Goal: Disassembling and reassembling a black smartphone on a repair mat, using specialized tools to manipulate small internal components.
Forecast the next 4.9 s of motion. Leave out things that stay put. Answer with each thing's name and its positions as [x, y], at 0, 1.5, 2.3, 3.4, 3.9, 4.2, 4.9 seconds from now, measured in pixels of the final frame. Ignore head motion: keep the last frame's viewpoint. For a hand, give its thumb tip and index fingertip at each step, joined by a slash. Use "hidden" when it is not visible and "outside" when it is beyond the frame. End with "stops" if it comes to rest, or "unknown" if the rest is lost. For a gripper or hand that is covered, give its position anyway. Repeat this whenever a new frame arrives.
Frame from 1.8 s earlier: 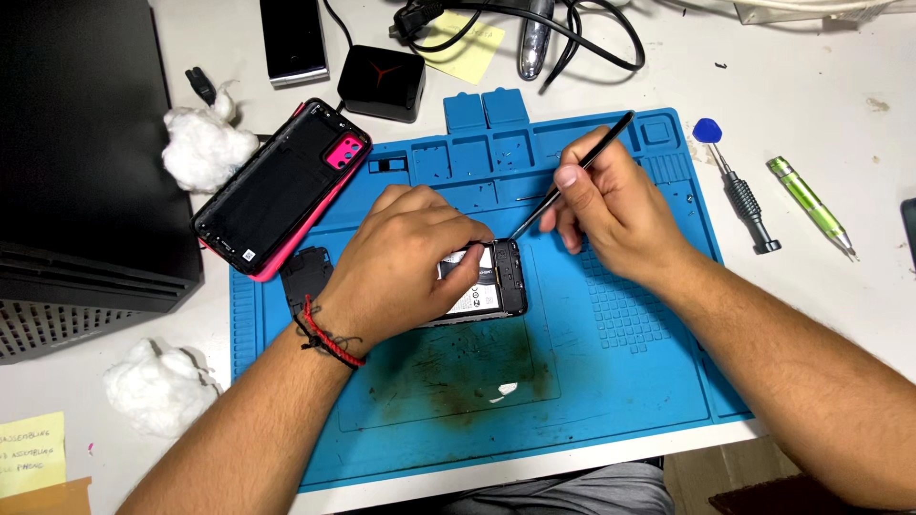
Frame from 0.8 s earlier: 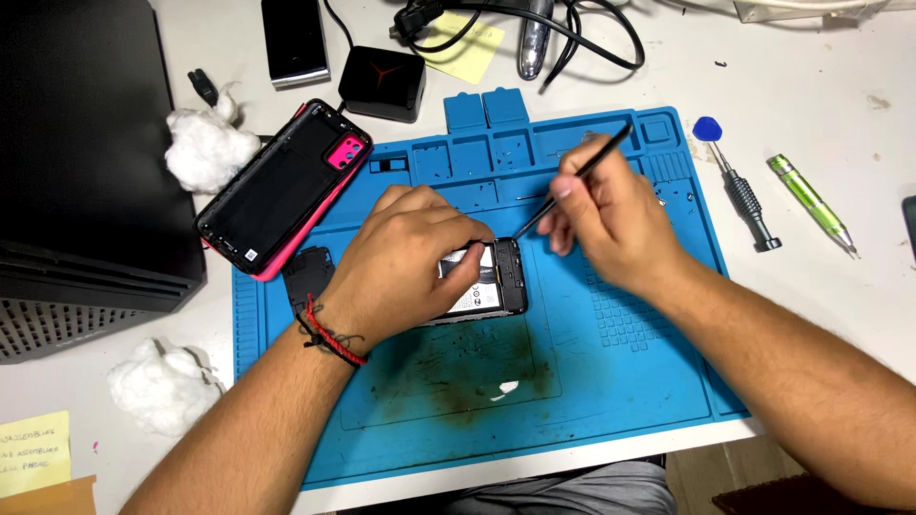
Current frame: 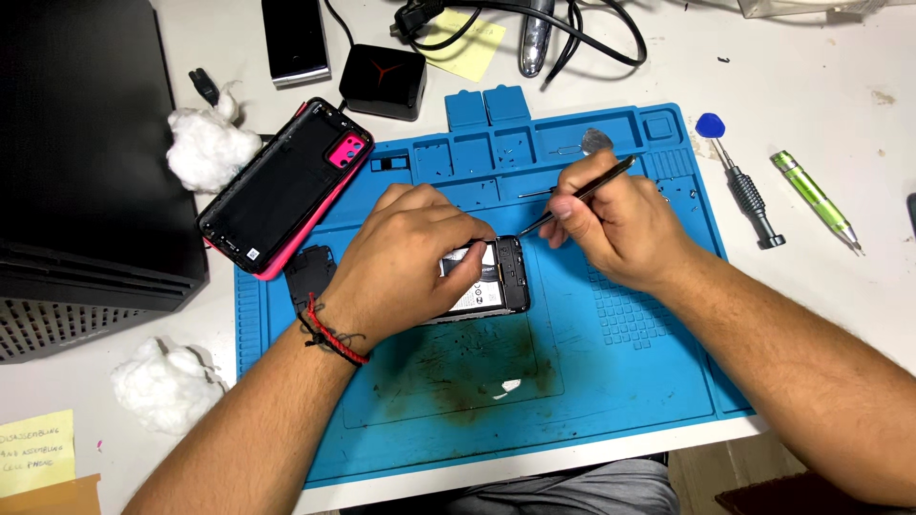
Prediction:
long metal spudger: [577, 196] [565, 176] [575, 150] [437, 198] [451, 180] [479, 223] [484, 243]
small black screwdriver: [544, 193] hidden hidden [562, 187] [565, 192] [554, 237] [536, 244]
left hand: [483, 247]/[488, 243] [484, 247]/[489, 243] [484, 247]/[492, 243] [445, 207]/[441, 185] [450, 212]/[471, 214] [509, 263]/[510, 249] [520, 275]/[499, 281]
right hand: [558, 199]/[562, 205] [523, 223]/[522, 213] [532, 202]/[527, 189] [583, 178]/[586, 168] [568, 205]/[574, 195] [546, 260]/[537, 247] [526, 275]/[545, 226]

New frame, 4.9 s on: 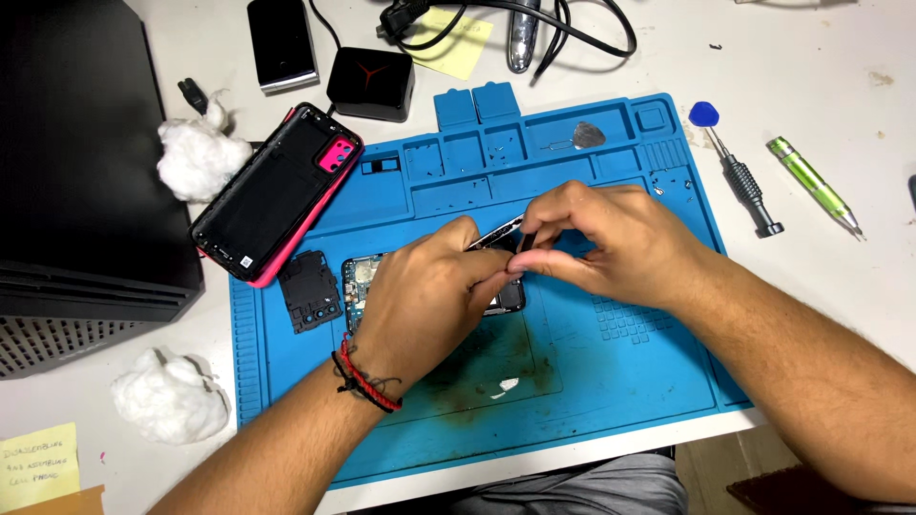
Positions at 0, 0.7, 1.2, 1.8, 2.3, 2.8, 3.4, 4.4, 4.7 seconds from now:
long metal spudger: [472, 245] [462, 217] [421, 200] [400, 219] [380, 238] stops
small black screwdriver: [525, 243] [513, 250] [507, 260] [524, 253] [513, 244] [516, 244] [517, 246] [508, 252] [514, 256]
left hand: [512, 275]/[490, 281] [494, 257]/[501, 248] [397, 215]/[410, 213] [449, 219]/[441, 217] [505, 270]/[511, 260] [502, 267]/[516, 260] [499, 270]/[516, 267] [511, 273]/[499, 220] [518, 273]/[506, 213]
right hand: [517, 275]/[533, 225] [526, 269]/[534, 245] [521, 274]/[541, 234] [516, 259]/[542, 243] [512, 251]/[518, 242] [510, 253]/[521, 242] [508, 256]/[522, 244] [510, 261]/[508, 260] [517, 249]/[502, 254]

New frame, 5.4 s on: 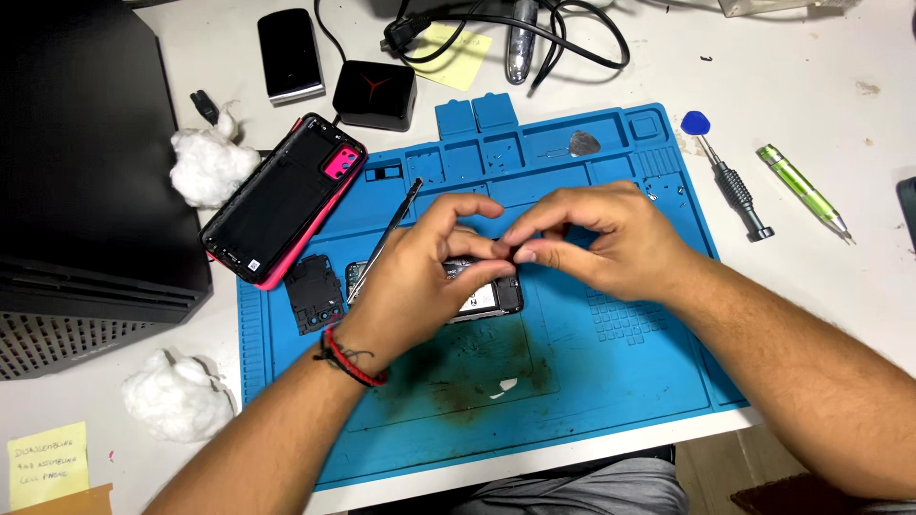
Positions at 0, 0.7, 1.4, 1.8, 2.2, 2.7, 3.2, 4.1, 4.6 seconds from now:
left hand: [502, 275]/[497, 215] [496, 273]/[497, 220] [500, 293]/[492, 222] [498, 271]/[496, 211] [493, 257]/[498, 207] [491, 259]/[494, 212] [490, 263]/[491, 213] [503, 264]/[479, 202] [497, 258]/[485, 198]
right hand: [514, 250]/[503, 241] [508, 256]/[503, 239] [500, 263]/[485, 267] [505, 250]/[494, 231] [502, 239]/[505, 220] [502, 243]/[502, 225] [493, 250]/[494, 242] [496, 241]/[483, 227] [499, 245]/[493, 236]

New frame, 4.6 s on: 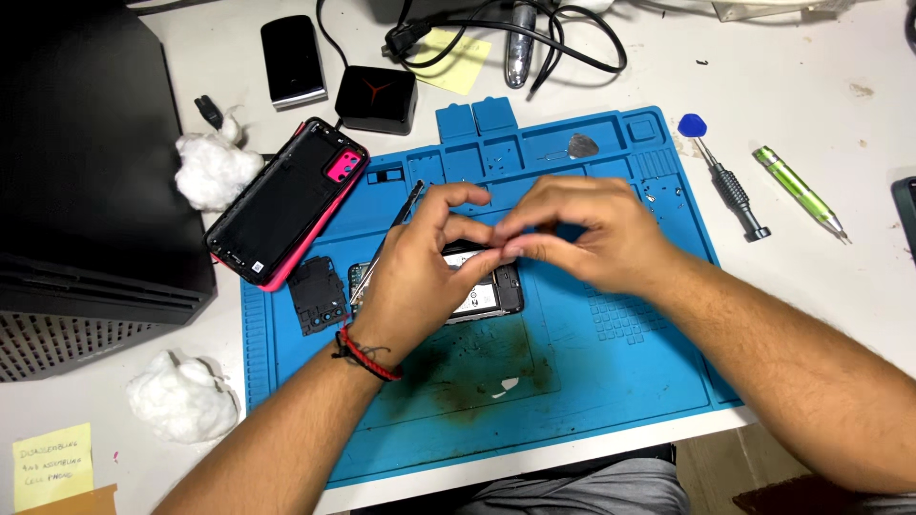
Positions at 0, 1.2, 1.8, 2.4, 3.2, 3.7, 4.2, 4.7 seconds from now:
small black screwdriver: [504, 243] [510, 235] [511, 240] [582, 153] [548, 187] stops
left hand: [499, 258]/[487, 199] [502, 255]/[493, 209] [508, 264]/[490, 209] [511, 324]/[499, 215] [481, 253]/[473, 232] [428, 204]/[431, 187] [389, 182]/[352, 206] [415, 203]/[378, 235]
right hand: [501, 245]/[496, 236] [509, 239]/[513, 226] [509, 244]/[505, 234] [576, 158]/[573, 147] outside/[481, 513] outside [589, 144]/[600, 132] [579, 142]/[591, 124]

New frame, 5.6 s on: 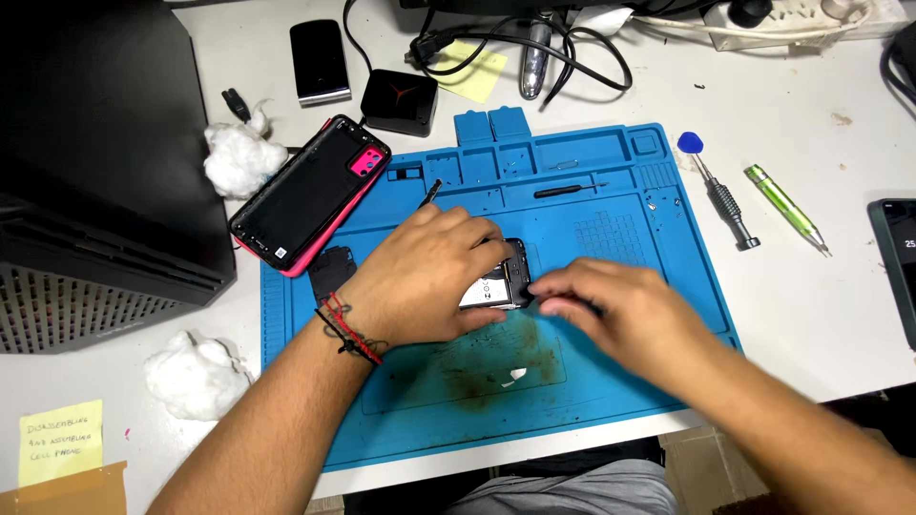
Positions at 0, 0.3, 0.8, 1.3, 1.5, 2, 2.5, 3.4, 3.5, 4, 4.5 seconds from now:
metal opening pick: [532, 296] [518, 302] stops
right hand: [541, 313]/[534, 291] [545, 305]/[533, 302] [539, 303]/[525, 303] [529, 295]/[522, 301] [522, 299]/[518, 311] [520, 299]/[524, 298] [526, 298]/[524, 301] [524, 328]/[526, 323] [527, 338]/[528, 317] [537, 303]/[520, 292] [536, 305]/[521, 296]

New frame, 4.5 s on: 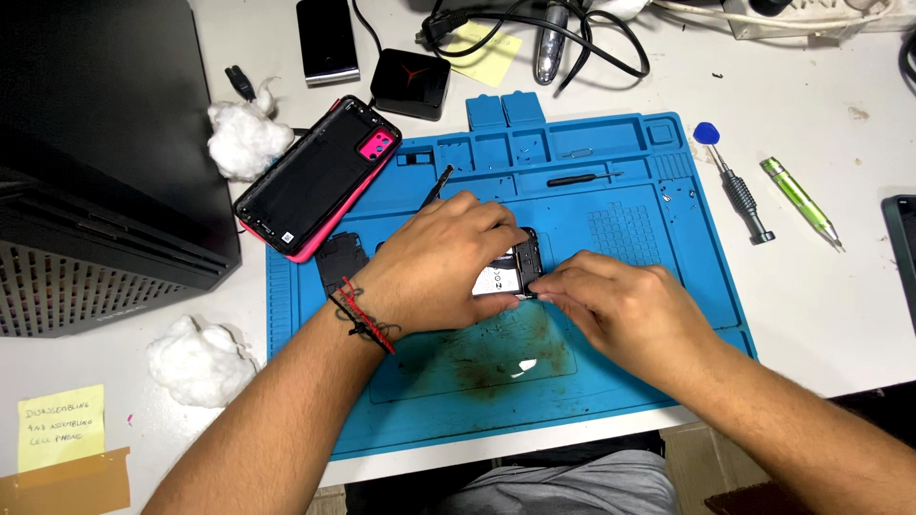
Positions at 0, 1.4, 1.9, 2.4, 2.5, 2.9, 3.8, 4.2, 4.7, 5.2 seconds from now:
metal opening pick: [528, 293] [567, 279] [559, 283] [561, 284] [559, 285] [559, 281] [640, 231] stops
left hand: [513, 308]/[525, 240] [529, 305]/[525, 237] [529, 301]/[526, 232] [527, 306]/[528, 230] [529, 303]/[527, 233] [529, 301]/[525, 233] [533, 306]/[524, 227] [528, 295]/[527, 231] [517, 298]/[525, 229] [525, 301]/[529, 223]
right hand: [549, 296]/[534, 286] [563, 284]/[566, 272] [552, 281]/[555, 273] [550, 281]/[554, 274] [550, 284]/[551, 277] [550, 280]/[551, 272] [634, 235]/[650, 222] [545, 302]/[548, 251] [551, 297]/[546, 256] [558, 276]/[551, 235]

